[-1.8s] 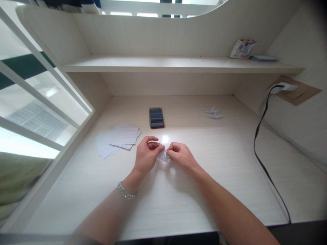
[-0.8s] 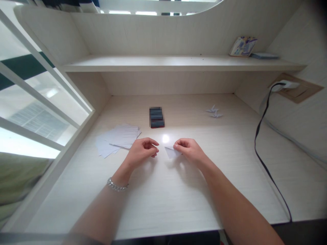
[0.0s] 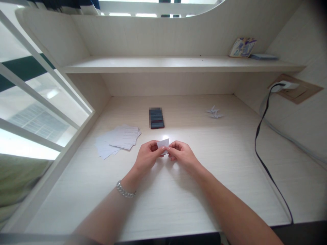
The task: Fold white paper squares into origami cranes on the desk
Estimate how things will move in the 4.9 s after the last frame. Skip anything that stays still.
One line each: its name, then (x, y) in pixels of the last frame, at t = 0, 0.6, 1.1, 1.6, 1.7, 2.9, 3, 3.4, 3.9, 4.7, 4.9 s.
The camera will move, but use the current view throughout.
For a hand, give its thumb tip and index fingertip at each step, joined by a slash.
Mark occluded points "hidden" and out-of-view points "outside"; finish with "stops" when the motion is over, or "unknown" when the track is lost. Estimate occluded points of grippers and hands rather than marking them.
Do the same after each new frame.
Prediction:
folded white origami paper: (164, 144) (165, 151) (165, 151) (165, 152) (165, 152) (166, 154) (166, 154) (165, 154) stops

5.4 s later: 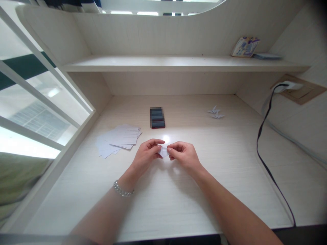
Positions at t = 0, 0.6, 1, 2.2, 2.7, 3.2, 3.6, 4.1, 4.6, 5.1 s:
left hand: (163, 147)/(165, 143) (164, 148)/(163, 143) (164, 148)/(161, 143) (165, 149)/(161, 144) (165, 147)/(166, 145) (165, 149)/(165, 152) (166, 149)/(166, 151) (167, 151)/(167, 153) (161, 148)/(161, 149) (165, 151)/(165, 152)
right hand: (168, 149)/(167, 149) (168, 150)/(168, 147) (172, 145)/(170, 143) (169, 150)/(169, 155) (171, 150)/(171, 155) (171, 150)/(169, 153) (171, 149)/(170, 153) (171, 152)/(168, 154) (177, 153)/(175, 154) (174, 154)/(173, 157)

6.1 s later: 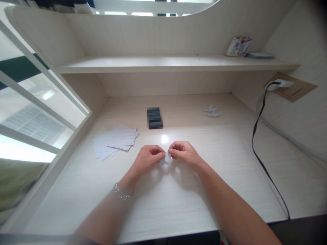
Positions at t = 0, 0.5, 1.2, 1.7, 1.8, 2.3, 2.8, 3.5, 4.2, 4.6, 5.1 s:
folded white origami paper: (167, 157) (170, 153) (167, 155) (167, 148) (166, 148) (165, 154) (164, 153) (166, 147) (165, 143) (164, 145) (165, 147)
left hand: (163, 155)/(166, 157) (160, 152)/(163, 153) (163, 153)/(166, 154) (164, 148)/(165, 148) (165, 148)/(165, 149) (164, 151)/(164, 154) (164, 149)/(163, 152) (164, 149)/(167, 146) (162, 147)/(164, 150) stops
right hand: (171, 150)/(171, 153) (174, 147)/(174, 150) (172, 150)/(171, 152) (173, 143)/(173, 145) (171, 145)/(170, 148) (175, 153)/(173, 155) (172, 149)/(171, 151) (169, 145)/(167, 139) (166, 149)/(165, 136) (168, 143)/(165, 146) (169, 144)/(169, 145)

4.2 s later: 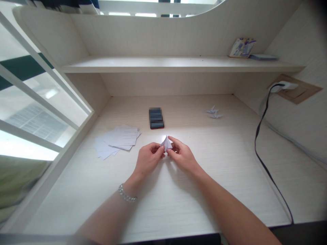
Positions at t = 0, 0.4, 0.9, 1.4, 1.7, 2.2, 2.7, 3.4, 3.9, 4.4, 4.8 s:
folded white origami paper: (167, 144) (166, 146) (166, 148) (167, 149) (166, 150) (165, 150) (165, 151) (167, 148) (169, 145) stops
left hand: (164, 148)/(165, 150) (165, 147)/(166, 149) (165, 147)/(165, 149) (165, 145)/(166, 148) (163, 144)/(164, 143) (162, 144)/(163, 146) (162, 147)/(164, 143) (165, 152)/(170, 144) (163, 150)/(167, 142) stops
right hand: (168, 149)/(167, 137) (170, 144)/(167, 147) (171, 145)/(171, 146) (172, 145)/(169, 147) (171, 147)/(166, 147) (170, 147)/(166, 146) (169, 150)/(171, 148) (172, 150)/(169, 141) (175, 146)/(172, 145) (172, 147)/(168, 146) (173, 146)/(170, 141)

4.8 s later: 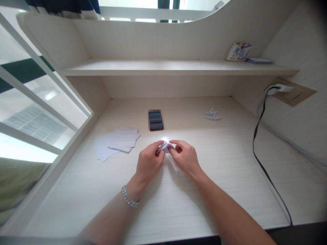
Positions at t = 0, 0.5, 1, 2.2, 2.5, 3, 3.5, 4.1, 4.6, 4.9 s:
folded white origami paper: (166, 146) (169, 148) (166, 149) (161, 150) (162, 151) (163, 153) (164, 152) (163, 153) (166, 155) (167, 155)
left hand: (162, 151)/(165, 143) (165, 155)/(169, 143) (164, 153)/(168, 144) (165, 148)/(167, 149) (167, 150)/(167, 146) (165, 153)/(167, 148) (168, 154)/(169, 147) (169, 152)/(169, 151) (168, 157)/(169, 159) (168, 158)/(168, 161)
right hand: (172, 148)/(169, 143) (175, 151)/(168, 142) (171, 151)/(165, 142) (166, 150)/(162, 146) (166, 152)/(164, 147) (166, 153)/(165, 149) (168, 150)/(167, 148) (167, 150)/(164, 148) (168, 149)/(165, 148) (169, 147)/(166, 147)

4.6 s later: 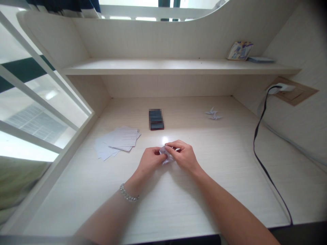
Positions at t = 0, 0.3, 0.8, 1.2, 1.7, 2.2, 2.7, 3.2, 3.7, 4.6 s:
left hand: (168, 156)/(169, 158) (168, 157)/(168, 160) (166, 149)/(165, 145) (168, 150)/(167, 143) (167, 150)/(165, 144) (164, 145)/(166, 144) (167, 151)/(168, 147) stops

